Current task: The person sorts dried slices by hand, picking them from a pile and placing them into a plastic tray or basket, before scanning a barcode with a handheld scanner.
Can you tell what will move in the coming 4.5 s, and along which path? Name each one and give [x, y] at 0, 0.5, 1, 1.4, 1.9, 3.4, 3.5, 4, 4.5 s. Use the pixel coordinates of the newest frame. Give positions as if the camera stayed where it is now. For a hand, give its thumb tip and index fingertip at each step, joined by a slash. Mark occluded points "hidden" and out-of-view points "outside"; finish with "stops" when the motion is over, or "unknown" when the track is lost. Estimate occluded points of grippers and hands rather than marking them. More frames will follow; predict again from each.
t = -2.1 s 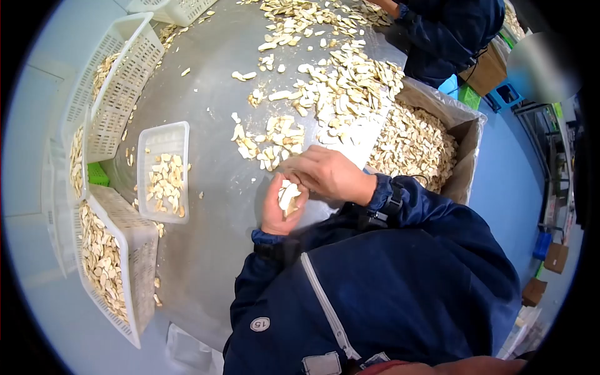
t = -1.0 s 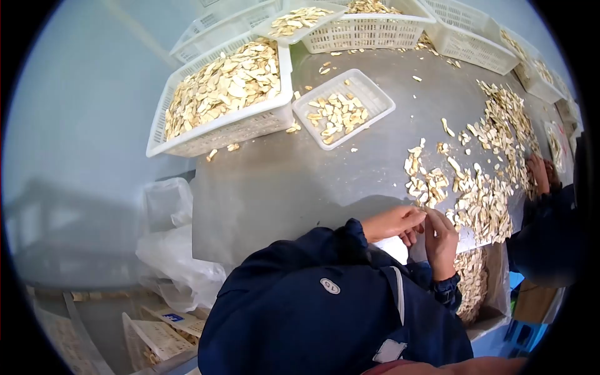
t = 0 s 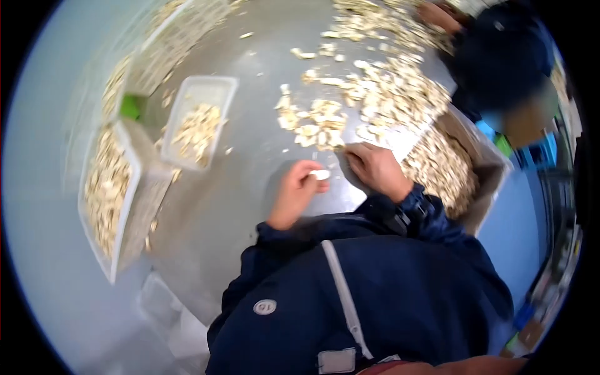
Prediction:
left hand: [317, 175]/[320, 169] [317, 150]/[310, 142] [320, 145]/[318, 142] [318, 131]/[312, 119] [301, 127]/[299, 128] [354, 139]/[352, 128] [352, 140]/[349, 132] [347, 131]/[347, 120] [352, 124]/[365, 135]
right hand: [351, 159]/[349, 152] [397, 118]/[395, 105] [385, 130]/[377, 123] [378, 111]/[377, 104] [374, 120]/[373, 110] [387, 129]/[386, 122] [391, 126]/[390, 117] [382, 127]/[383, 121] [374, 132]/[370, 122]

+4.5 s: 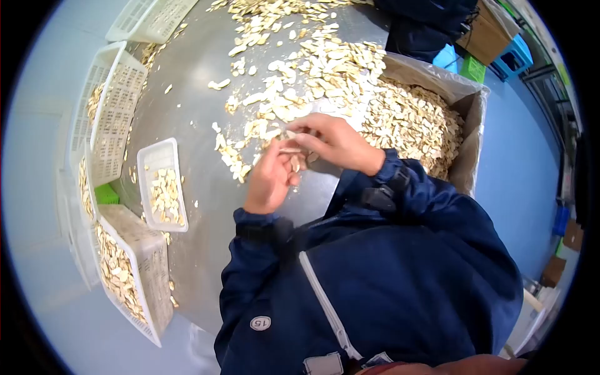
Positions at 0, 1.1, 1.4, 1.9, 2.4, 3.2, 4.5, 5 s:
small bunch of pale dried slices: [289, 161] [261, 175] [232, 191] [255, 181] [258, 188] [262, 188] [252, 223] [257, 231]
left hand: [277, 140]/[295, 144] [254, 161]/[261, 152] [220, 180]/[221, 165] [246, 165]/[253, 149] [252, 174]/[259, 159] [252, 171]/[264, 162] [244, 209]/[250, 197] [249, 218]/[258, 208]
right hand: [300, 139]/[294, 129] [341, 79]/[340, 61] [337, 89]/[330, 76] [297, 169]/[283, 154] [335, 93]/[329, 86] [283, 112]/[286, 106] [369, 75]/[367, 68] [276, 104]/[264, 97]

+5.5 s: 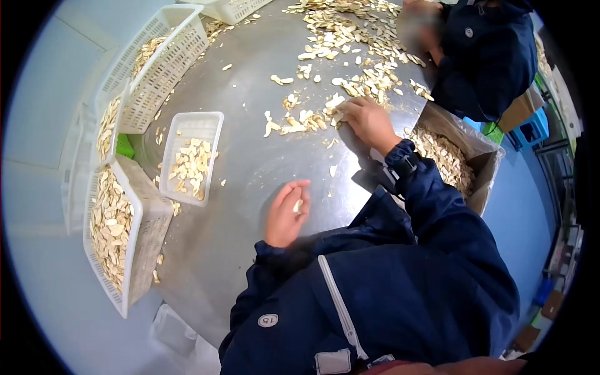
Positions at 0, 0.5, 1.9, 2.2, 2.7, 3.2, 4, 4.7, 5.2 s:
small bunch of pale dried slices: [297, 206] [302, 200] [305, 198] [304, 196] [305, 196] [304, 198] [304, 177] [280, 170] [286, 171]
left hand: [299, 189]/[308, 185] [302, 183]/[313, 178] [303, 182]/[311, 176] [304, 181]/[312, 176] [304, 180]/[312, 175] [303, 182]/[312, 177] [295, 157]/[312, 153] [272, 153]/[286, 152] [281, 153]/[292, 149]
right hand: [347, 116]/[341, 110] [356, 127]/[351, 118] [369, 108]/[363, 95] [402, 103]/[397, 97] [401, 108]/[398, 100] [384, 108]/[385, 104] [352, 104]/[350, 99] [292, 67]/[293, 62] [277, 81]/[269, 80]

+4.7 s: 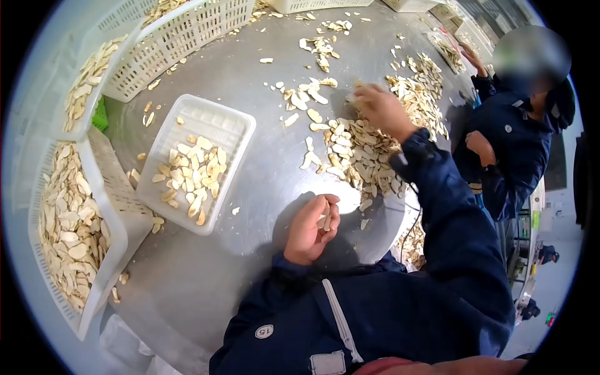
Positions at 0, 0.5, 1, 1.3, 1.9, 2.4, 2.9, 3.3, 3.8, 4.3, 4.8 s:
small bunch of pale dried slices: [325, 218] [331, 221] [330, 221] [330, 222] [337, 212] [322, 219] hidden hidden hidden hidden hidden
left hand: [320, 197]/[336, 200] [331, 200]/[342, 198] [329, 201]/[339, 198] [332, 202]/[340, 197] [324, 195]/[344, 193] [313, 202]/[330, 201] [76, 223]/[55, 201] [61, 244]/[50, 221] unknown
right hand: [358, 102]/[357, 94] [339, 110]/[327, 103] [360, 135]/[350, 125] [359, 124]/[347, 113] [358, 179]/[350, 169] [363, 244]/[359, 238] [370, 245]/[365, 244] [365, 243]/[361, 244] [368, 240]/[364, 235] [373, 241]/[370, 239] [374, 245]/[373, 243]

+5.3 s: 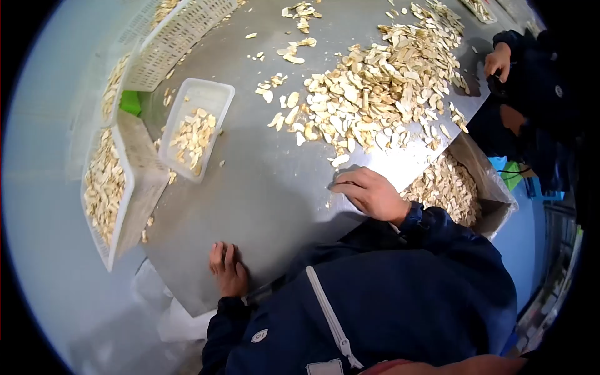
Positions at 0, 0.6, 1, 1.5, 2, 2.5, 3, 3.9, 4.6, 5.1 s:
small black handheld device: [496, 86] [496, 86] [496, 86] [496, 86] [496, 86] [496, 86] [496, 86] [496, 86] [479, 137] [464, 186]
left hand: [235, 264]/[230, 246] [241, 263]/[235, 249] [243, 263]/[236, 247] [242, 263]/[236, 245] [244, 264]/[240, 244] [245, 263]/[240, 244] [245, 264]/[241, 245] [384, 229]/[372, 200] [475, 156]/[488, 118] [455, 213]/[470, 162]
right hand: [350, 193]/[337, 188] [352, 192]/[335, 181] [348, 187]/[335, 175] [355, 174]/[356, 157] [355, 174]/[352, 155] [354, 173]/[347, 153] [354, 174]/[348, 155] [429, 217]/[423, 214] [429, 329]/[436, 317] [448, 308]/[451, 294]

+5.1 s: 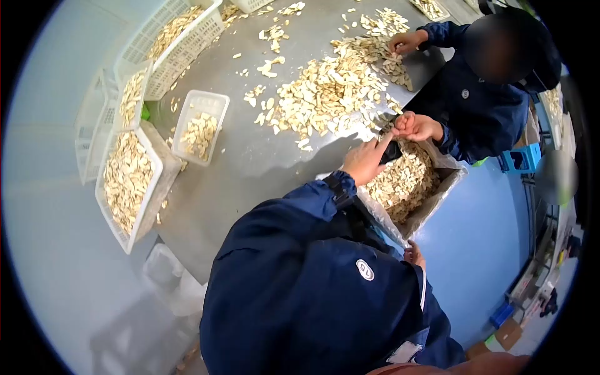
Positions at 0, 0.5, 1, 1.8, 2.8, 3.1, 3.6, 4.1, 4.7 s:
shallow white plastic tray: [200, 127] [200, 127] [200, 127] [210, 141] [114, 16] [107, 32] [80, 132] [95, 116] [92, 102]
small black handheld device: [389, 150] [401, 191] [367, 205] [356, 216] [385, 214] [380, 203] [380, 180] [358, 180] [372, 196]
left hand: [382, 168]/[387, 134] [390, 205]/[396, 168] [276, 173]/[262, 163] [215, 172]/[219, 174] [119, 34]/[116, 34] [120, 43]/[123, 47] [99, 149]/[102, 151] [107, 129]/[110, 133] [138, 112]/[145, 110]
right hand: [407, 253]/[409, 241] [419, 188]/[411, 168] [376, 187]/[368, 175] [359, 196]/[351, 186] [392, 199]/[388, 191] [386, 187]/[383, 178] [382, 159]/[377, 151] [360, 161]/[357, 154] [382, 170]/[375, 164]

